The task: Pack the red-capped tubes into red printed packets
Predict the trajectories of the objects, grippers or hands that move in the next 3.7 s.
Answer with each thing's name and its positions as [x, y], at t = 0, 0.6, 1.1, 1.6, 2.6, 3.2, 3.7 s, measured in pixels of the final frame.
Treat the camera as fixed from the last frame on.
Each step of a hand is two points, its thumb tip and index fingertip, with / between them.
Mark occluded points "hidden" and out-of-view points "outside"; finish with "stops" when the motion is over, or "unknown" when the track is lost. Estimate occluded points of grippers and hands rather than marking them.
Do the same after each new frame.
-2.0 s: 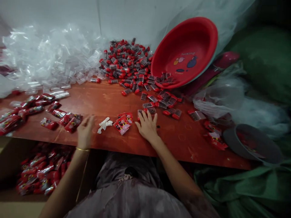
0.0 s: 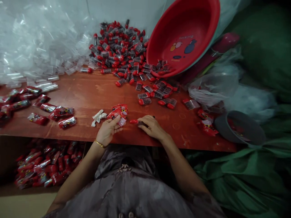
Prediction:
red-capped tube: [137, 122] [135, 130] [134, 129] [135, 130] [132, 125] [132, 126] [129, 125]
left hand: [122, 115]/[121, 118] [125, 117]/[124, 121] [126, 117]/[124, 121] [125, 115]/[124, 120] [132, 124]/[130, 126] [131, 122]/[132, 121] [129, 116]/[129, 118]
right hand: [138, 125]/[136, 123] [140, 135]/[134, 125] [138, 134]/[132, 127] [139, 134]/[133, 127] [135, 129]/[133, 119] [132, 128]/[132, 128] [130, 128]/[129, 128]

